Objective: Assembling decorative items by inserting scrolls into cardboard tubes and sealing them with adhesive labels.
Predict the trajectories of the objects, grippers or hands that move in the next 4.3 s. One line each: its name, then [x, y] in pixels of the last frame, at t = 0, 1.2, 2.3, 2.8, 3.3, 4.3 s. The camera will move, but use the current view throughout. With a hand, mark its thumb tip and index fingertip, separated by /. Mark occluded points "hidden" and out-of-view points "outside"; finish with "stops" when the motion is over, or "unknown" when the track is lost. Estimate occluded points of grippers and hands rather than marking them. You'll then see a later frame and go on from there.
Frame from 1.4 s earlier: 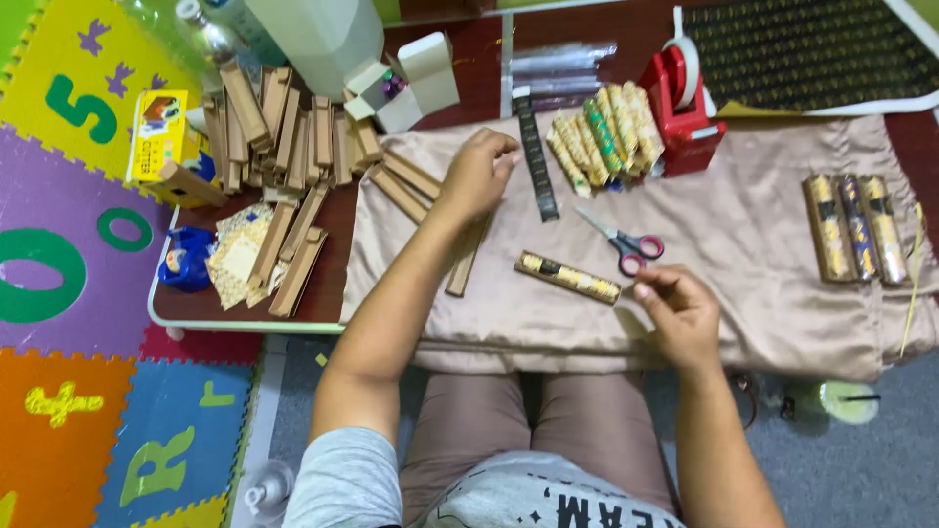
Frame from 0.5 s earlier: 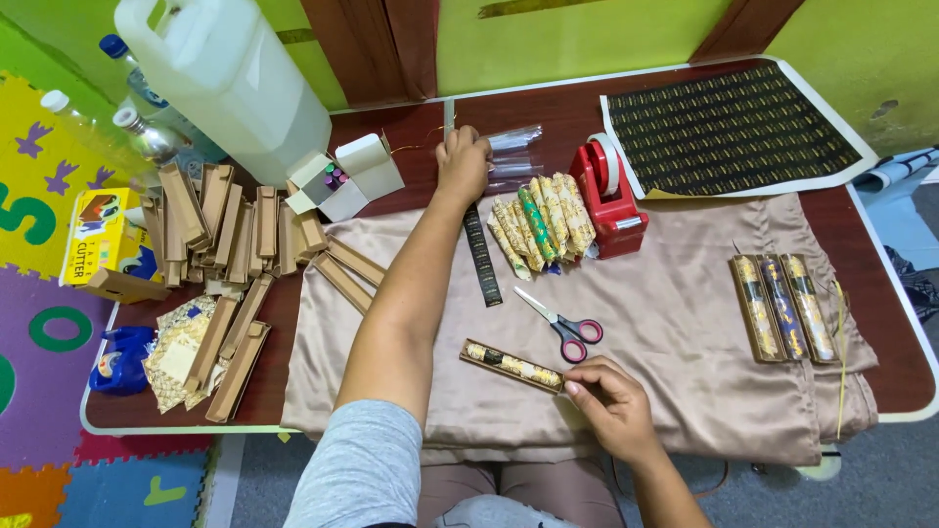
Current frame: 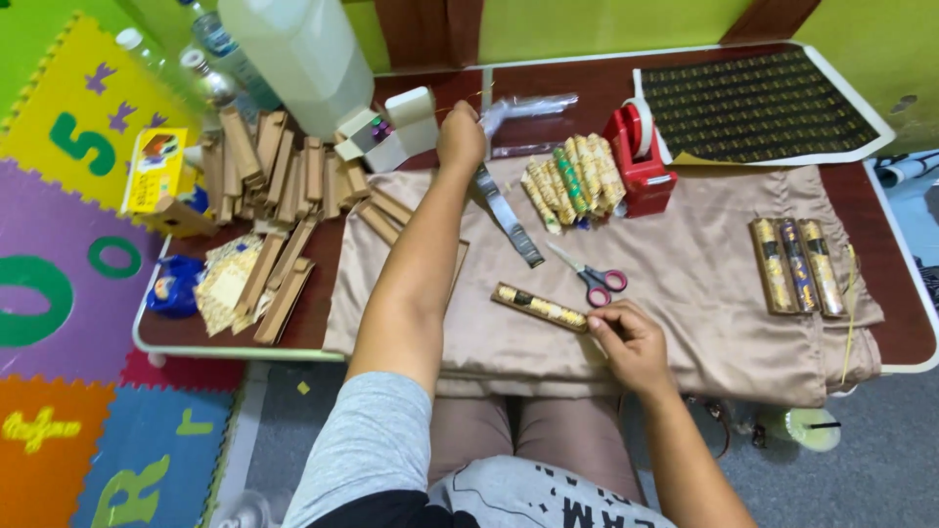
clear plastic cover strip: [494, 120] [489, 242] [519, 353] [519, 349] [546, 331] [535, 360]
left hand: [478, 126]/[474, 119] [486, 235]/[496, 229] [525, 321]/[510, 315] [516, 318]/[520, 318] [428, 283]/[431, 287] [534, 378]/[527, 353]
right hand: [591, 319]/[588, 314] [596, 314]/[596, 306] [517, 379]/[523, 357] [516, 383]/[527, 360] [556, 376]/[550, 357] [540, 398]/[555, 376]

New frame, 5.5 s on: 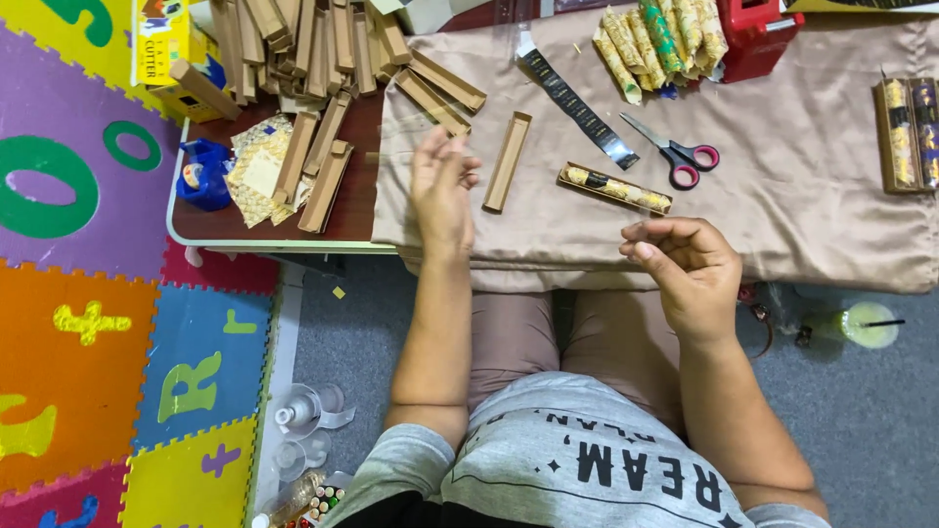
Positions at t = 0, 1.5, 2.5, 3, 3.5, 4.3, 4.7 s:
clear plastic cover strip: [643, 217] [613, 169] [613, 166] [611, 169] [610, 173] stops
left hand: [459, 150]/[440, 130] [580, 164]/[583, 138] [578, 161]/[584, 137] [568, 163]/[580, 139] [553, 175]/[571, 134] [578, 171]/[592, 154] [578, 170]/[590, 160]
right hand: [635, 248]/[649, 228] [648, 191]/[651, 179] stops

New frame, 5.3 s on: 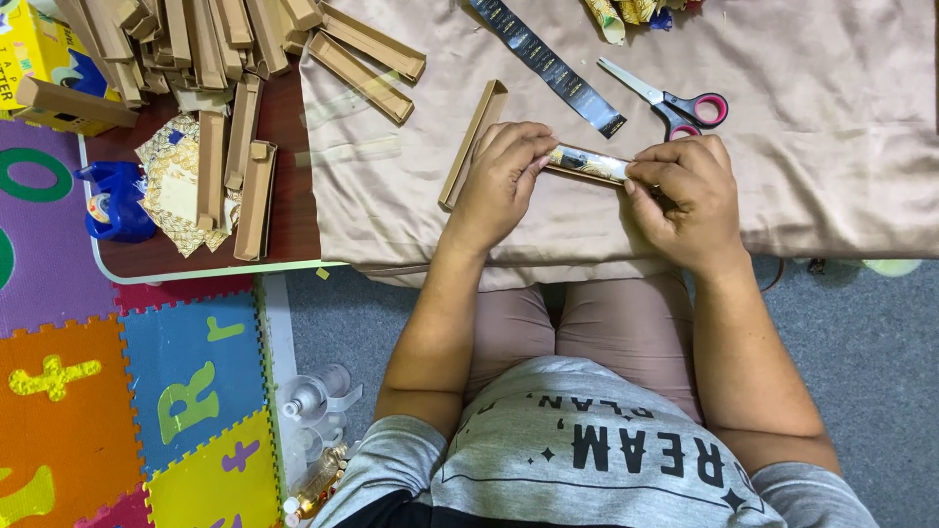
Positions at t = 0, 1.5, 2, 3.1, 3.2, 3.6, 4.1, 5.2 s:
cardboard tray with labeled gold scroll: [593, 167] [604, 172] [598, 173] [611, 173] [610, 174] [609, 172] [605, 170] [596, 170]
clear plastic cover strip: [593, 161] [604, 168] [598, 168] [611, 170] [610, 171] [609, 169] [605, 166] [596, 167]
left hand: [547, 155]/[557, 146] [546, 175]/[560, 143] [548, 181]/[553, 130] [553, 177]/[564, 160] stops
right hand: [628, 178]/[628, 172] [666, 146]/[673, 135] [632, 192]/[646, 160] [648, 191]/[649, 182] [647, 190]/[649, 184] [646, 192]/[648, 181] [626, 192]/[626, 178] [610, 190]/[607, 185]

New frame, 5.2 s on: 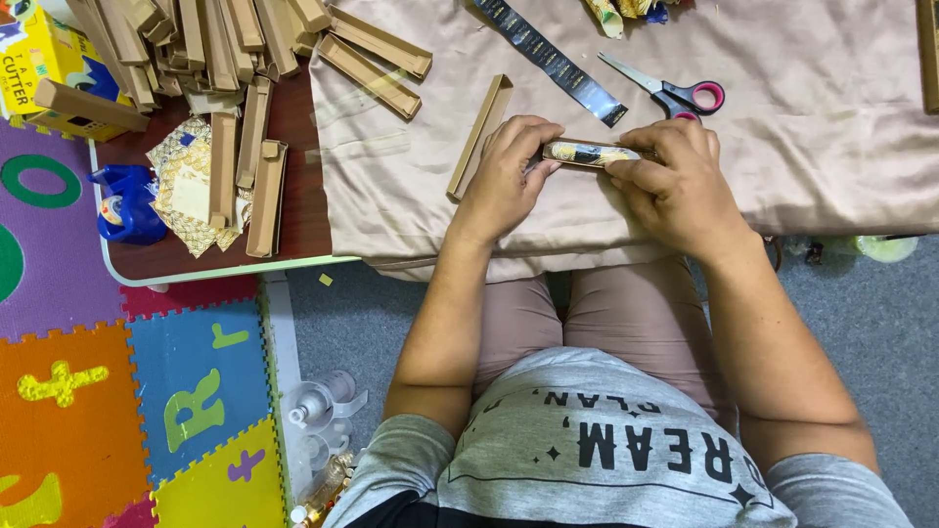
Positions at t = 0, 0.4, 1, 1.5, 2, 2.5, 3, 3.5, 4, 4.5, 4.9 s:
cardboard tray with labeled gold scroll: [599, 155] [599, 155] [600, 154] [606, 155] [609, 156] [611, 154] [658, 159] outside outside outside outside
clear plastic cover strip: [599, 153] [598, 153] [599, 152] [603, 152] [605, 152] [597, 150] [626, 154] [933, 79] outside outside outside
right hand: [613, 175]/[610, 170] [623, 170]/[622, 162] [628, 170]/[629, 164] [639, 182]/[642, 152] [632, 183]/[634, 162] [603, 168]/[599, 162] [610, 163]/[610, 165] [822, 111]/[854, 110] outside outside outside

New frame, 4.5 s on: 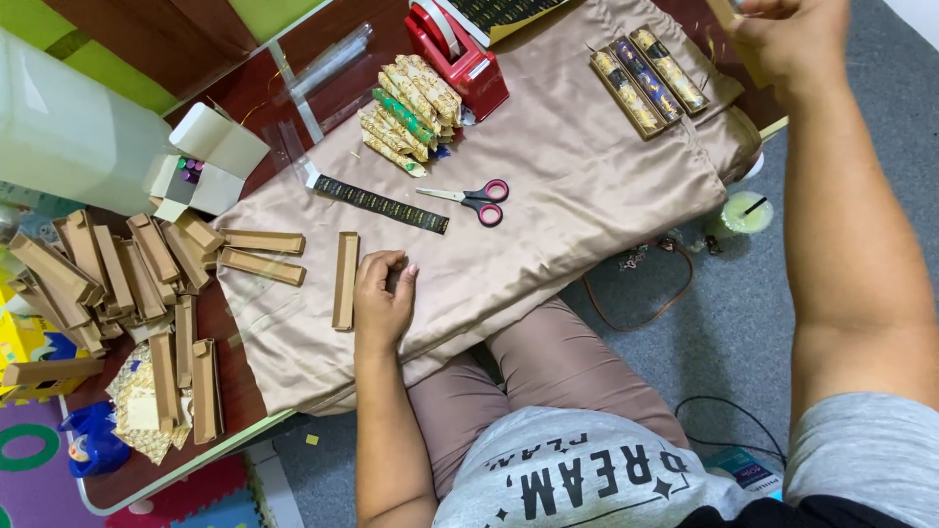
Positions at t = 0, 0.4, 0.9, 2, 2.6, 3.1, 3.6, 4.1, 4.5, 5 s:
cardboard tray with labeled gold scroll: [738, 37] [680, 44] [679, 52] [686, 56] [491, 173] stops
clear plastic cover strip: [738, 32] [680, 40] [680, 47] [687, 55] [665, 68] hidden hidden hidden hidden hidden
empty cardboard tray: [345, 280] [345, 280] [345, 280] [345, 280] [345, 280] [345, 280] [335, 279] [380, 271] [389, 270] [389, 270]
left hand: [409, 268]/[404, 257] [410, 267]/[405, 256] [411, 268]/[405, 255] [411, 265]/[405, 254] [409, 266]/[403, 257] [325, 296]/[321, 292] [360, 312]/[316, 287] [409, 294]/[358, 266] [398, 277]/[340, 263] [375, 273]/[344, 258]
right hand: [732, 22]/[746, 12] [679, 39]/[683, 35] [682, 52]/[683, 46] [699, 49]/[692, 47] [509, 199]/[502, 172] [471, 232]/[466, 201] [469, 229]/[467, 203] [467, 228]/[467, 204] [466, 229]/[468, 206] [401, 167]/[399, 152]

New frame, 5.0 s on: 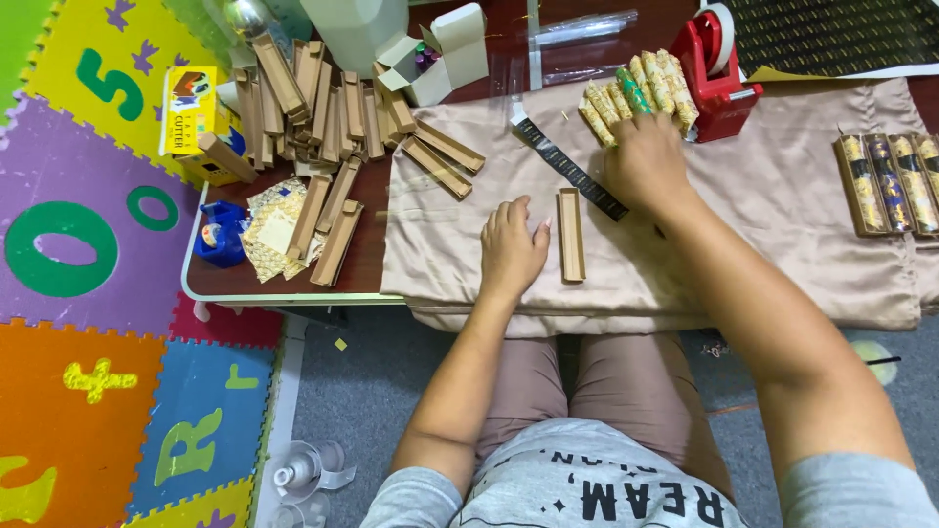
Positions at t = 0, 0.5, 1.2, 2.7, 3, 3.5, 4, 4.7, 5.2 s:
yellow patterned paper scroll: [606, 109] [597, 105] [602, 193] [599, 244] [599, 244] [637, 326] [577, 293] [577, 298] [560, 293]
left hand: [547, 226]/[528, 199] [541, 221]/[529, 200] [545, 216]/[541, 200] [613, 264]/[588, 242] [613, 268]/[591, 241] [646, 344]/[650, 308] [552, 275]/[563, 261] [564, 270]/[563, 270] [547, 263]/[553, 257]
right hand: [612, 150]/[617, 136] [590, 137]/[605, 120] [624, 199]/[617, 195] [588, 283]/[600, 258] [597, 288]/[599, 269] [624, 338]/[619, 317] [641, 359]/[632, 301] [611, 333]/[606, 315] [580, 328]/[575, 309]

